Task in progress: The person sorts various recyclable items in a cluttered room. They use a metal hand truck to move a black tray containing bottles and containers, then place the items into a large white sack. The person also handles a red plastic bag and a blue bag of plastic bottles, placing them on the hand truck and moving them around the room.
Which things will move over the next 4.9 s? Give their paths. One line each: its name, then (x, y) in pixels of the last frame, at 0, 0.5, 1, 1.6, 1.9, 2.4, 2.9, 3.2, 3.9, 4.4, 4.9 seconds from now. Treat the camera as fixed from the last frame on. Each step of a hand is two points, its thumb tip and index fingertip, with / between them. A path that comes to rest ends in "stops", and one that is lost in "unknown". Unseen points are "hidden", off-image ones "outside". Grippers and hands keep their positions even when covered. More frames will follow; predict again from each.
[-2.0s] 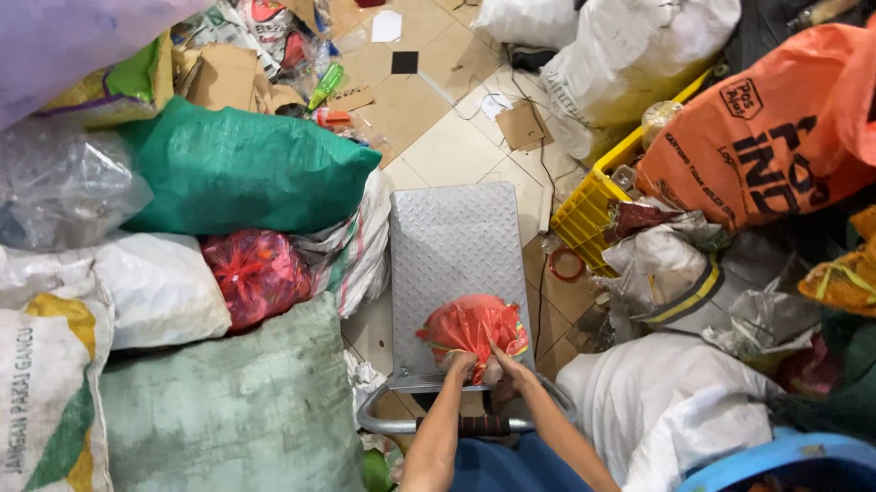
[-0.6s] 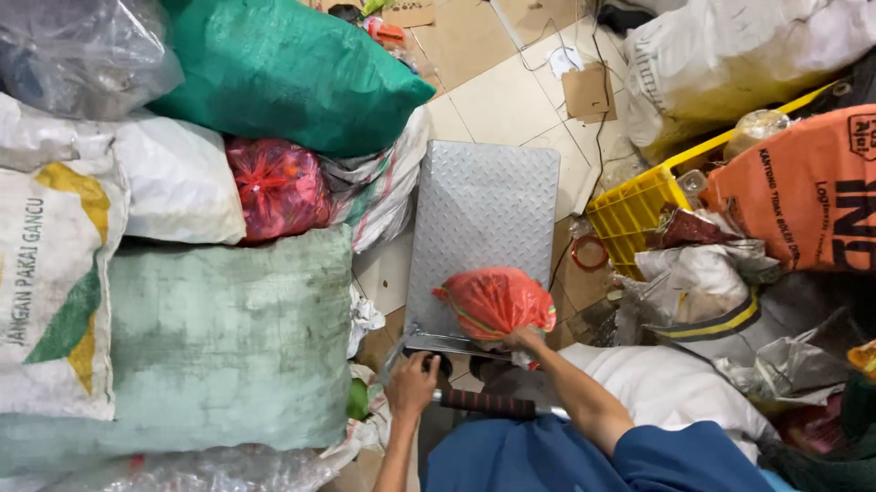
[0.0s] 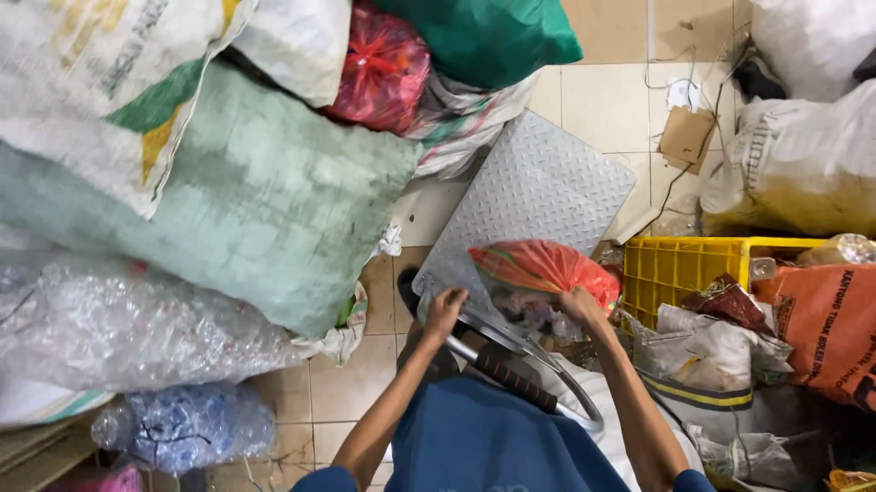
red-orange striped sack: (545, 277) (451, 232) (318, 316) (255, 450) outside (279, 483) outside outside outside stops
blue bag of plastic bottles: (189, 426) (189, 426) (189, 426) (189, 426) (189, 426) (189, 426) (189, 426) (189, 426) (189, 426) (231, 389) (217, 457)
left hand: (465, 291)/(466, 292) (392, 257)/(401, 242) (317, 385)/(327, 351) (321, 474)/(299, 465) outside outside outside outside outside (269, 482)/(257, 490) (255, 481)/(260, 474)
right hand: (554, 301)/(559, 309) (472, 299)/(483, 296) (299, 487)/(301, 450) outside outside outside outside outside (182, 435)/(174, 432) (207, 380)/(206, 375) outside/(214, 491)

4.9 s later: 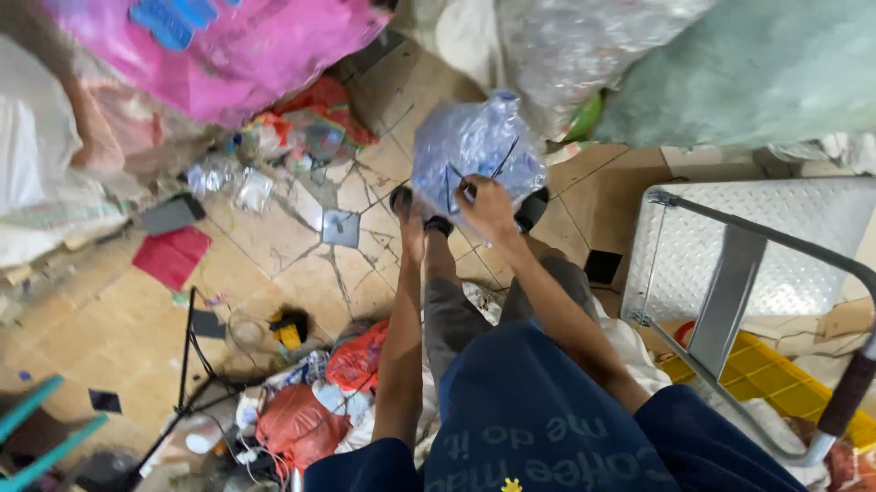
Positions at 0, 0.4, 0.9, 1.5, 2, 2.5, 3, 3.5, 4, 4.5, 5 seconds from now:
metal hand truck: (753, 250) (753, 250) (753, 250) (753, 250) (753, 250) (753, 250) (753, 250) (748, 273) (756, 271) (792, 265) (856, 272)
blue bag of plastic bottles: (478, 157) (595, 227) outside outside outside outside (811, 347) outside stops
left hand: (419, 198)/(408, 192) (520, 270)/(507, 211) (795, 347)/(782, 366) outside outside outside (830, 353)/(863, 339) (832, 391)/(847, 362) (820, 374)/(864, 372) (872, 359)/outside outside
right hand: (459, 191)/(464, 188) (610, 254)/(614, 256) outside outside outside outside (798, 361)/(791, 358) (798, 397)/(798, 373) (830, 388)/(832, 378) (864, 377)/(858, 376) outside

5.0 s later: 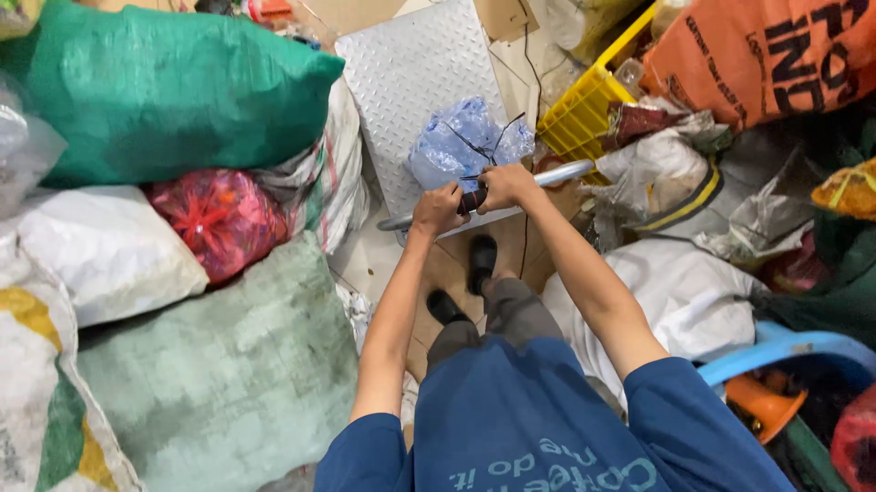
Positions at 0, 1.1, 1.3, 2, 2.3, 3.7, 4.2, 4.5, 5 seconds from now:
metal hand truck: (431, 107) outside outside outside outside outside outside outside outside
left hand: (465, 214)/(457, 200) (410, 36)/(396, 18) (399, 16)/outside outside outside outside outside outside outside
right hand: (482, 215)/(482, 185) (421, 27)/(425, 10) (414, 2)/outside outside outside outside outside outside outside

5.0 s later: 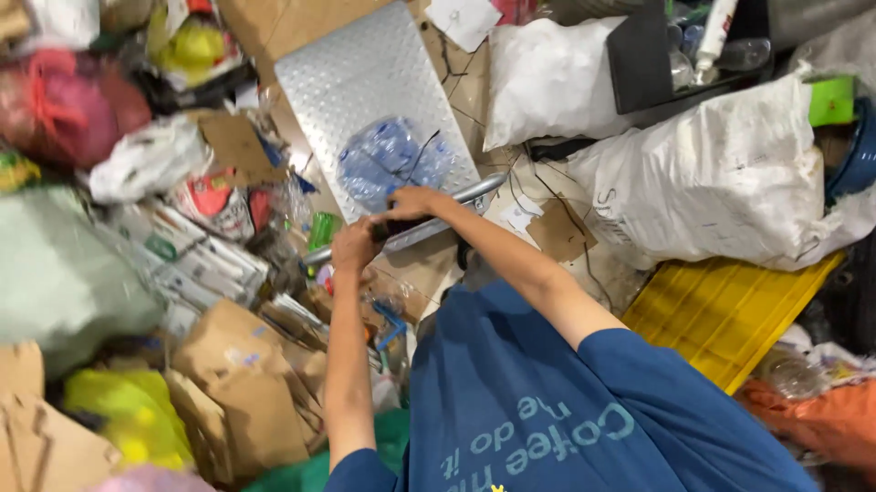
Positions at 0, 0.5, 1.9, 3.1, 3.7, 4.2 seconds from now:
metal hand truck: (381, 126) (362, 88) outside stops
blue bag of plastic bottles: (393, 163) (399, 99) outside outside outside outside
left hand: (385, 233)/(371, 226) (318, 218)/(310, 197) (531, 71)/(535, 52) outside outside (609, 124)/(628, 96)
right hand: (379, 226)/(393, 210) (382, 120)/(393, 119) outside outside (592, 131)/(602, 132) (625, 193)/(634, 195)

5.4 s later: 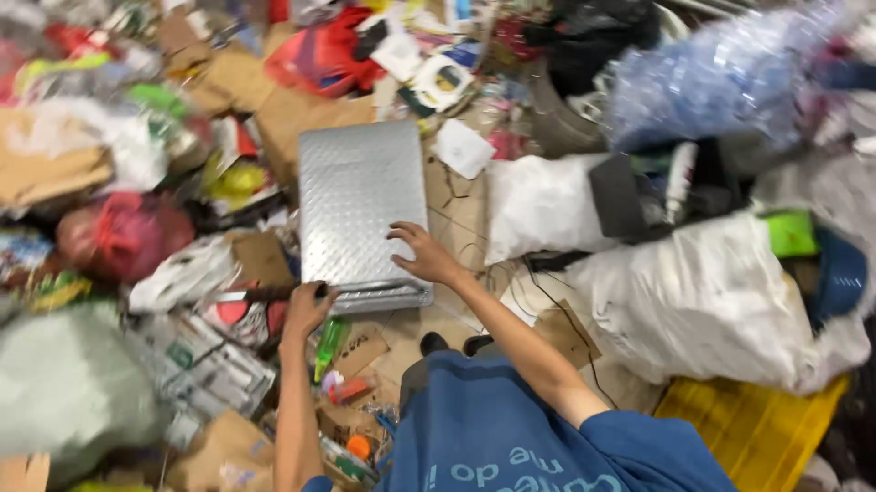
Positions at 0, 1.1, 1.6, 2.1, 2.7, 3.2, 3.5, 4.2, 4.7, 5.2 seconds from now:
metal hand truck: (364, 212) (385, 235) (404, 251) (416, 262) (434, 289) (425, 325) (419, 312) (415, 283) (420, 267) (420, 267)
left hand: (339, 288)/(323, 275) (368, 345)/(365, 338) (425, 374)/(421, 368) (443, 383)/(444, 380) (464, 436)/(461, 433) outside outside/(393, 486) (405, 440)/(384, 412) (625, 396)/(621, 372) (708, 362)/(706, 356)
right hand: (395, 257)/(391, 234) (467, 299)/(466, 289) (509, 322)/(509, 306) (525, 344)/(522, 329) (549, 394)/(547, 381) outside/(492, 491) (490, 478)/(490, 469) (481, 436)/(470, 418) (647, 392)/(645, 376) (729, 419)/(729, 414)

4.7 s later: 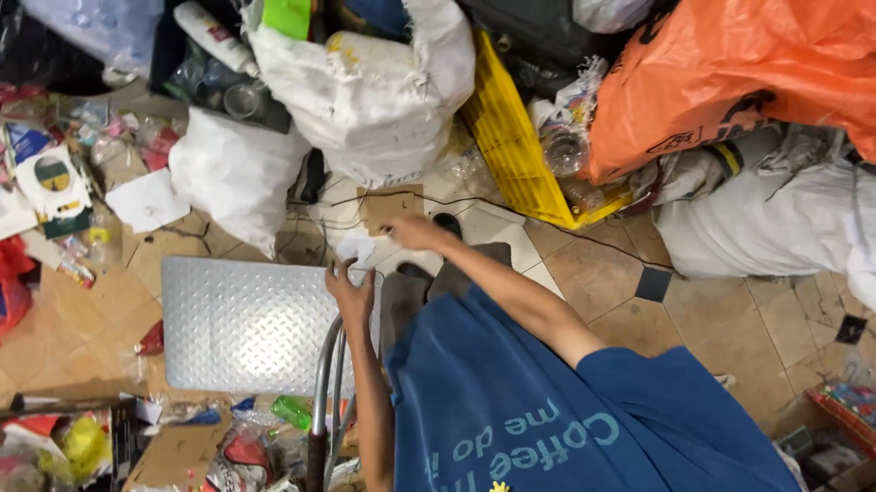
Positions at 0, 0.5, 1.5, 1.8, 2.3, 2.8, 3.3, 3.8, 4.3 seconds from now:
red basket of plastic items: hidden hidden outside outside outside outside outside outside (311, 170)
left hand: (372, 271)/(353, 261) (380, 179)/(380, 171) (416, 26)/(411, 14) outside outside outside outside (374, 74)/(362, 66) (332, 252)/(311, 245)
right hand: (390, 239)/(380, 229) (454, 176)/(455, 170) outside outside outside outside (552, 19)/(563, 8) (494, 38)/(493, 21) (389, 127)/(379, 106)

